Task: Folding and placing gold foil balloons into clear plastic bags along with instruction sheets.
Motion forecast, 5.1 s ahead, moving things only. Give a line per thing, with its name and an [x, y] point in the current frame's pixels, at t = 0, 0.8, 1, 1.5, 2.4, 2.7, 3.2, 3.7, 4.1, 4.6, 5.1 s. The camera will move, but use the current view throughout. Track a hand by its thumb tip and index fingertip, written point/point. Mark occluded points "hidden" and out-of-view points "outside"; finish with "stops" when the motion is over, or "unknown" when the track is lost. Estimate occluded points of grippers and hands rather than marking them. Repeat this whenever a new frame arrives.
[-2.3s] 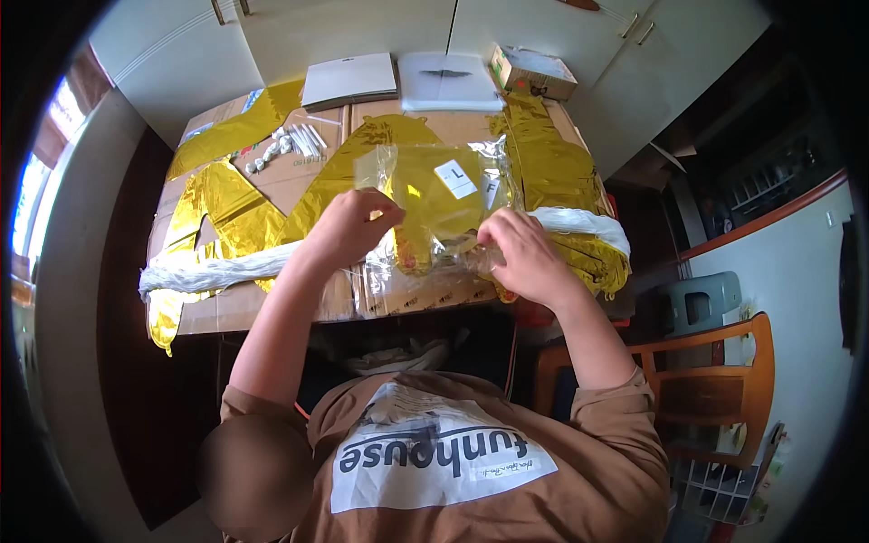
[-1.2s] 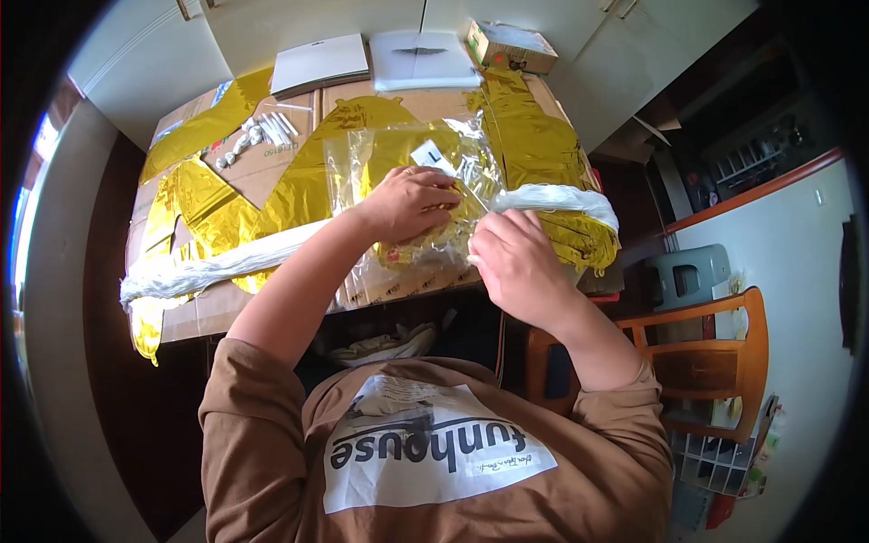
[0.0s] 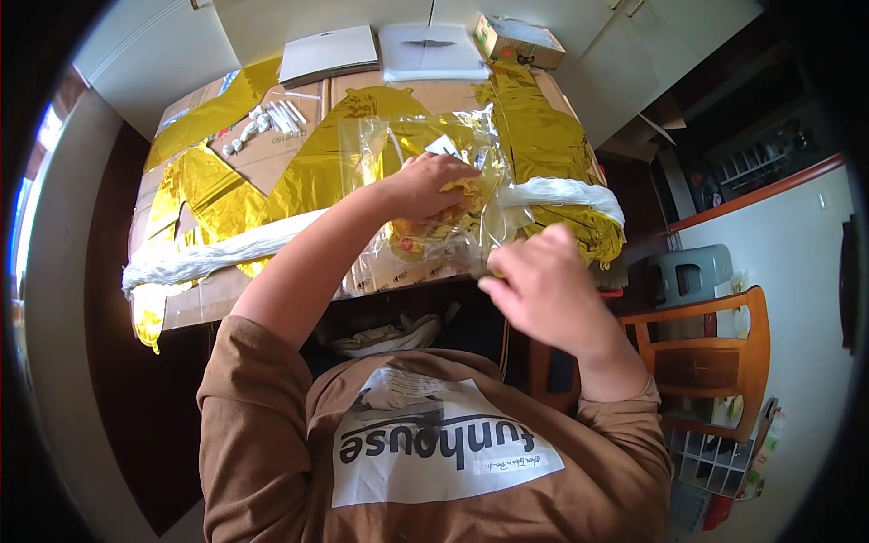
clear plastic bag labeled L: [428, 183] [436, 200] [438, 200] [419, 201] [424, 190] [425, 184] [427, 180] [431, 180] [435, 181] [436, 177] [435, 171]
gold foil L balloon: [432, 190] [431, 197] [430, 199] [420, 194] [428, 184] [427, 178] [429, 181] [434, 181] [439, 185] [449, 231] [483, 242]
left hand: [459, 195]/[474, 174] [425, 191]/[426, 179] [422, 187]/[423, 173] [396, 248]/[384, 241] [370, 212]/[378, 204] [373, 174]/[339, 166] [395, 156]/[397, 181] [388, 162]/[397, 176] [399, 173]/[401, 183] [400, 160]/[403, 169] [415, 166]/[408, 160]
right hand: [494, 284]/[502, 271] [436, 341]/[433, 330] [445, 301]/[449, 281] [469, 275]/[465, 240] [420, 244]/[402, 198] [435, 232]/[413, 178] [432, 200]/[433, 163] [448, 222]/[423, 179] [447, 221]/[430, 193] [464, 251]/[454, 228] [523, 264]/[512, 245]

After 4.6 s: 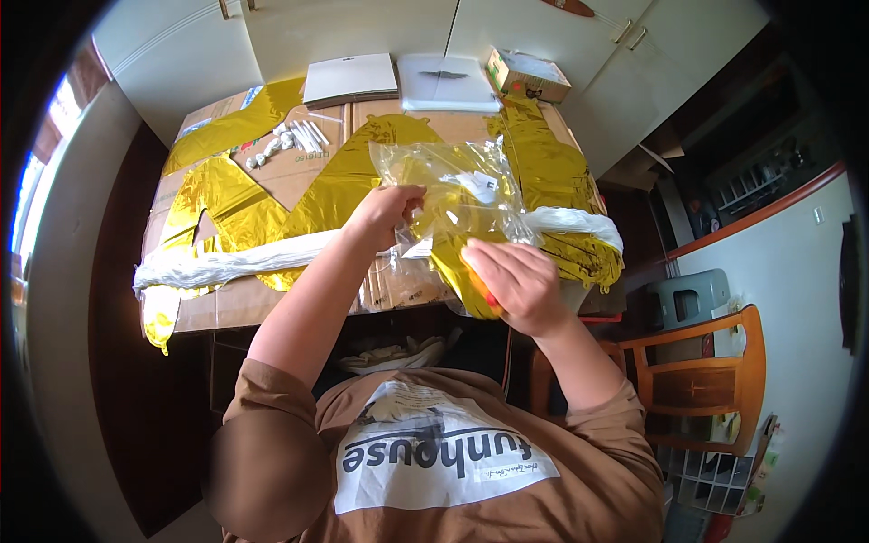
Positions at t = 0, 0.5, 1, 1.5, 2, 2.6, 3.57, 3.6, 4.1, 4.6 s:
clear plastic bag labeled L: [451, 204] [451, 198] [444, 198] [425, 200] stops
gold foil L balloon: [468, 251] [501, 260] [644, 140] [531, 142] [333, 292] [261, 343] [314, 250] [317, 250] [318, 298] [325, 300]
left hand: [420, 186]/[422, 195] [435, 192]/[427, 186] [414, 199]/[368, 154] [408, 192]/[414, 177] [277, 303]/[291, 264] [216, 356]/[234, 307] [271, 280]/[298, 250] [273, 280]/[298, 250] [246, 327]/[262, 286] [251, 332]/[247, 306]
right hand: [481, 269]/[473, 249] [535, 280]/[526, 263] [716, 187]/[721, 167] [598, 151]/[600, 129] [405, 256]/[398, 214] [318, 385]/[288, 314] [229, 138]/[236, 137] [241, 131]/[247, 131] [399, 163]/[398, 160] [422, 174]/[418, 166]

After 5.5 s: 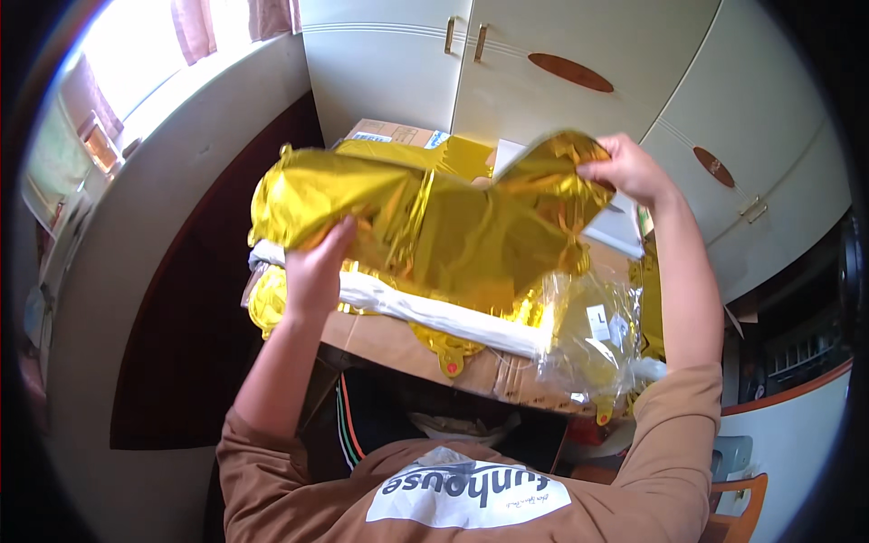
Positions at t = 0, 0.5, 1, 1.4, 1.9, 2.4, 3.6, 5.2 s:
clear plastic bag labeled L: [587, 333] [587, 333] hidden hidden hidden hidden [591, 313] [401, 183]
gold foil L balloon: [441, 224] [420, 153] [413, 165] [411, 168] [419, 173] [410, 170] [416, 163] [416, 163]
left hand: [349, 221]/[340, 198] [375, 141]/[371, 142] [352, 171]/[339, 181] [363, 168]/[334, 138] [354, 163]/[337, 151] [344, 160]/[317, 153] [479, 274]/[473, 246] [335, 180]/[349, 183]
right hand: [577, 171]/[570, 166] [503, 120]/[498, 110] [486, 132]/[483, 135] [487, 132]/[479, 135] [485, 134]/[477, 136] [469, 146]/[470, 138] [634, 313]/[645, 310] [466, 182]/[470, 177]

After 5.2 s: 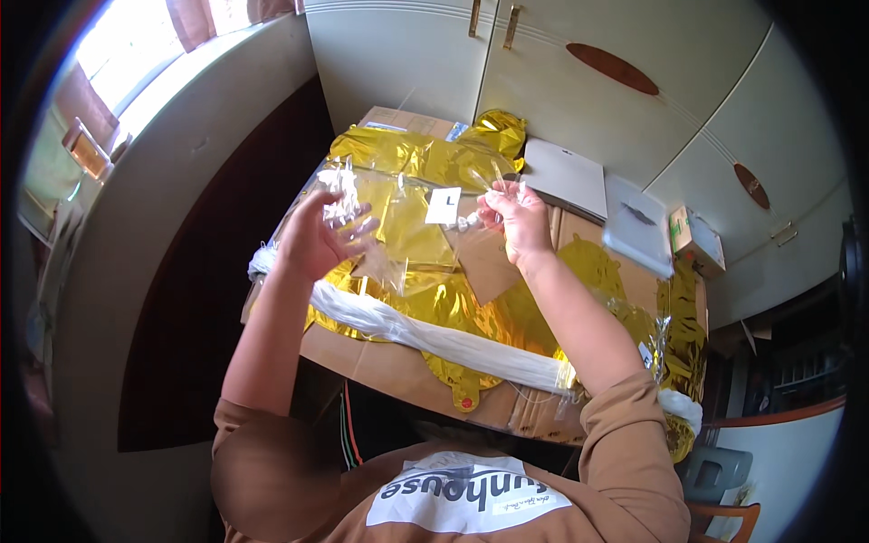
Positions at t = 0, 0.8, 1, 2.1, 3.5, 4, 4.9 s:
clear plastic bag labeled L: [414, 217] [407, 77] [402, 97] [304, 112] [374, 126] stops
gold foil L balloon: [432, 156] [432, 156] [432, 156] [432, 156] [446, 123] [444, 126] [450, 122]
left hand: [338, 191]/[355, 189] [366, 78]/[352, 69] [357, 103]/[344, 95] [269, 132]/[266, 129] [341, 145]/[331, 141] [349, 140]/[317, 117] [359, 145]/[359, 125]
right hand: [491, 190]/[495, 185] [458, 118]/[464, 77] [454, 127]/[470, 102] [360, 159]/[373, 140] [436, 96]/[443, 103] [434, 106]/[442, 113] [452, 98]/[462, 108]

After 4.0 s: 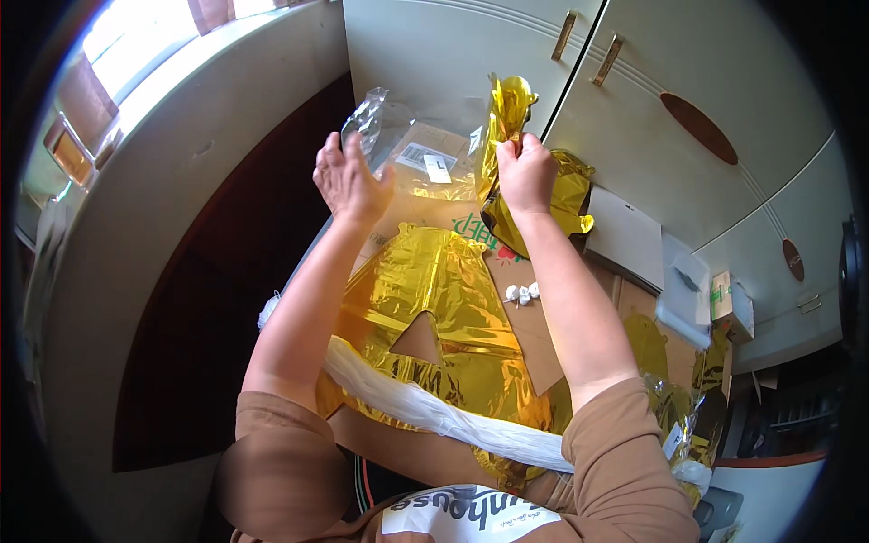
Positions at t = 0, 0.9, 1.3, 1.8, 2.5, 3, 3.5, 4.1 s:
clear plastic bag labeled L: [414, 147] [413, 151] [398, 152] [425, 165] [384, 153] stops
gold foil L balloon: [516, 170] [527, 169] [520, 163] [527, 165] [499, 198] [464, 192] [472, 192] [487, 202]
left hand: [388, 166]/[351, 132] [397, 170]/[399, 143] [416, 199]/[395, 163] [433, 208]/[453, 186] [415, 202]/[420, 198] [414, 229]/[417, 217] [418, 226]/[424, 201] [417, 276]/[424, 249]
right hand: [502, 140]/[510, 150] [525, 134]/[536, 148] [535, 135]/[541, 149] [548, 131]/[554, 144] [402, 167]/[417, 160] [506, 202]/[513, 183] [515, 211]/[528, 190] [660, 294]/[661, 292]

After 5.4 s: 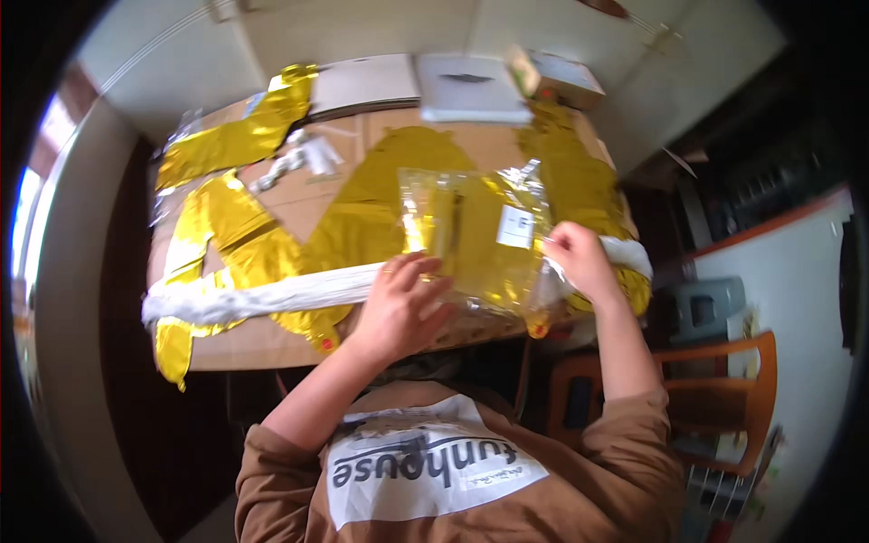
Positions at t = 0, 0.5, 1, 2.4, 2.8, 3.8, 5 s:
gold foil L balloon: [238, 140] [238, 140] [238, 140] [257, 122] [238, 135] [247, 137] [247, 137]
clear bag labeled F with gold balloon: [478, 238] [476, 241] [476, 239] [324, 207] [324, 207] [488, 242] [461, 272]
left hand: [447, 307]/[450, 282] [462, 318]/[461, 285] [465, 326]/[464, 287] [218, 292]/[203, 275] [218, 295]/[207, 276] [453, 269]/[438, 273] [381, 294]/[377, 266]
right hand: [545, 244]/[555, 249] [562, 242]/[568, 237] [564, 239]/[569, 221] [196, 161]/[198, 156] [181, 181]/[184, 166] [546, 272]/[556, 263] [547, 262]/[543, 252]

